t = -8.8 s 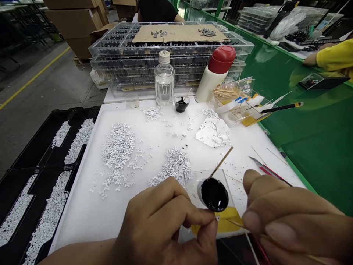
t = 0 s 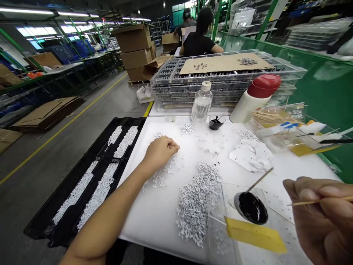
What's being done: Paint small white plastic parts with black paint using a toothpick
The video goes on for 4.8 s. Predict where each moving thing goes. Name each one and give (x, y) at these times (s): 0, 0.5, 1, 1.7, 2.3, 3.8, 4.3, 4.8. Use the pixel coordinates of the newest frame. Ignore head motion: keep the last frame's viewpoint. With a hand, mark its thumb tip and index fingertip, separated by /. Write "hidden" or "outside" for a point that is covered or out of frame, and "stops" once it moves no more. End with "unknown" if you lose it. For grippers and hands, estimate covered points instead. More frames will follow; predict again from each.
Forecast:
wooden toothpick applicator: hidden hidden hidden (329, 238) (307, 226) (314, 250) (314, 251) (309, 229)
left hand: (181, 145)/(176, 139) (197, 164)/(193, 157) (202, 164)/(198, 159) (228, 210)/(239, 226) (229, 210)/(238, 230) (231, 212)/(239, 229) (228, 211)/(236, 229) (225, 209)/(237, 228)

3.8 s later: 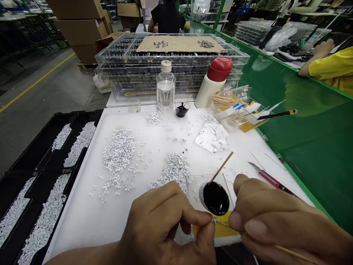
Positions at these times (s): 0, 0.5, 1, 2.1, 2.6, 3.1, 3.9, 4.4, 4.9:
wooden toothpick applicator: (268, 243) (267, 240) (261, 216) (271, 245) (271, 244) (263, 216) (256, 210) (271, 241) (280, 249)
right hand: (238, 250)/(236, 232) (236, 246)/(236, 229) (230, 213)/(240, 207) (233, 254)/(239, 240) (229, 262)/(252, 227) (223, 209)/(234, 204) (224, 210)/(233, 202) (237, 254)/(241, 232) (244, 252)/(255, 225)

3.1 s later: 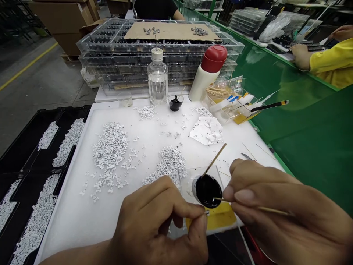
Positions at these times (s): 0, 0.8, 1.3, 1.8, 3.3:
wooden toothpick applicator: (256, 207) (248, 201) (265, 234) (273, 240) (259, 232)
right hand: (215, 201)/(227, 196) (217, 202)/(225, 194) (229, 248)/(234, 226) (236, 243)/(248, 219) (227, 248)/(229, 216)

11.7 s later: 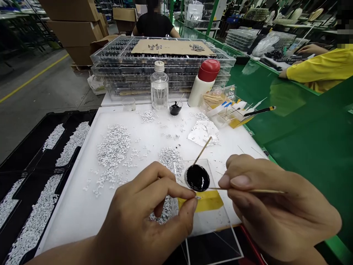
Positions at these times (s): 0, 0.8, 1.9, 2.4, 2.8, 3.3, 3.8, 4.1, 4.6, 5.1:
wooden toothpick applicator: (248, 191) (233, 181) (234, 195) (232, 193) (233, 194) (233, 195) (242, 191) (230, 184) (230, 182) (237, 197)
right hand: (218, 193)/(235, 181) (209, 186)/(219, 166) (208, 202)/(211, 187) (208, 199)/(210, 189) (207, 203)/(208, 188) (206, 204)/(209, 191) (210, 198)/(219, 179) (206, 190)/(209, 176) (206, 189)/(209, 174) (193, 210)/(211, 172)

